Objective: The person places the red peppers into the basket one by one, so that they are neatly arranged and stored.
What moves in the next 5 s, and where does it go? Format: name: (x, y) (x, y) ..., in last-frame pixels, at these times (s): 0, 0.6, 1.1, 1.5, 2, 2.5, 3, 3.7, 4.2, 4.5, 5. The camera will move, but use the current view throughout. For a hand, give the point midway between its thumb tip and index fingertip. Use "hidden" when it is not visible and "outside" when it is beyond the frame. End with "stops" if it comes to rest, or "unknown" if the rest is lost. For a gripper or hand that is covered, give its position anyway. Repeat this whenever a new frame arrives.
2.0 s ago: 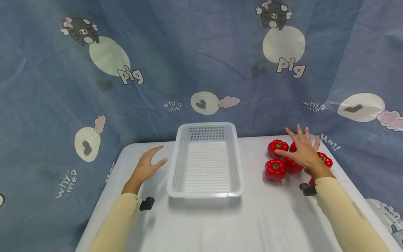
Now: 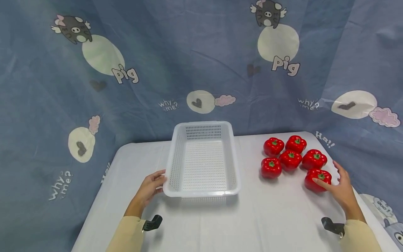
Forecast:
red bell pepper: (318, 181) (318, 180) (318, 180) (319, 179) (320, 174) (318, 162) (307, 150) (281, 142) (266, 137) (256, 134) (237, 129)
right hand: (318, 169) (313, 173) (314, 175) (315, 175) (318, 169) (316, 157) (306, 145) (278, 136) (263, 133) (253, 130) (236, 126)

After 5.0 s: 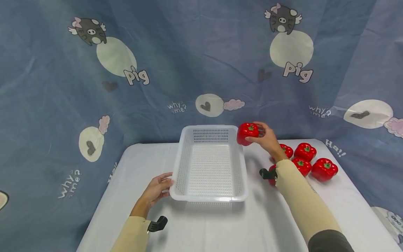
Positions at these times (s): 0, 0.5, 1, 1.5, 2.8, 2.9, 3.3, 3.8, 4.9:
red bell pepper: (247, 134) (233, 133) (218, 139) (209, 144) (198, 143) stops
right hand: (245, 131) (229, 129) (215, 134) (205, 140) (194, 141) (193, 141) (193, 140) (197, 137) (219, 134)

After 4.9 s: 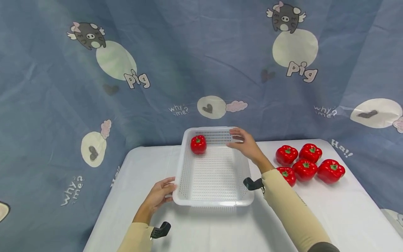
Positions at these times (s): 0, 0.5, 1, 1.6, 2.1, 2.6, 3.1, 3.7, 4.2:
red bell pepper: (286, 176) (286, 176) (286, 176) (286, 176) (286, 176) (285, 179) (284, 178) (279, 177) (274, 164)
right hand: (222, 137) (244, 145) (270, 150) (278, 163) (277, 168) (275, 172) (277, 173) (273, 171) (269, 160)

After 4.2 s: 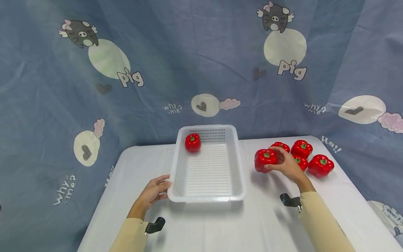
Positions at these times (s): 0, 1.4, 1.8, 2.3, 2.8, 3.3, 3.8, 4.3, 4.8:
red bell pepper: (266, 160) (225, 141) (212, 146) (202, 151) (195, 157) (190, 157) stops
right hand: (261, 156) (221, 136) (207, 140) (196, 147) (189, 153) (186, 153) (186, 154) (195, 153) (207, 153)

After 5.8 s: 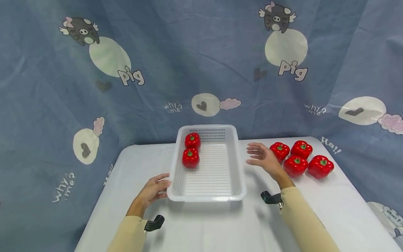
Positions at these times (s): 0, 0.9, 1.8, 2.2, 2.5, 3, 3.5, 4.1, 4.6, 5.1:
red bell pepper: (295, 166) (295, 166) (295, 166) (293, 167) (293, 166) (289, 168) (281, 171) (273, 167) (266, 162) (254, 157)
right hand: (241, 152) (282, 153) (289, 157) (287, 160) (288, 161) (284, 162) (277, 165) (269, 161) (261, 156) (250, 152)

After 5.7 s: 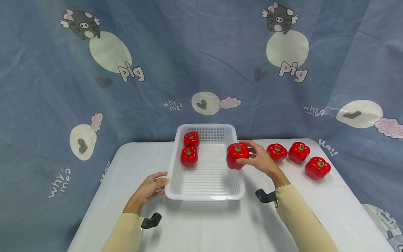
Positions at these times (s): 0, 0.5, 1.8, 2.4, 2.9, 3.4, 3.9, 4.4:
red bell pepper: (237, 155) (223, 156) (195, 167) (192, 171) (189, 174) (189, 175) stops
right hand: (233, 150) (218, 150) (189, 163) (185, 167) (184, 171) (183, 172) (188, 166) (201, 159)

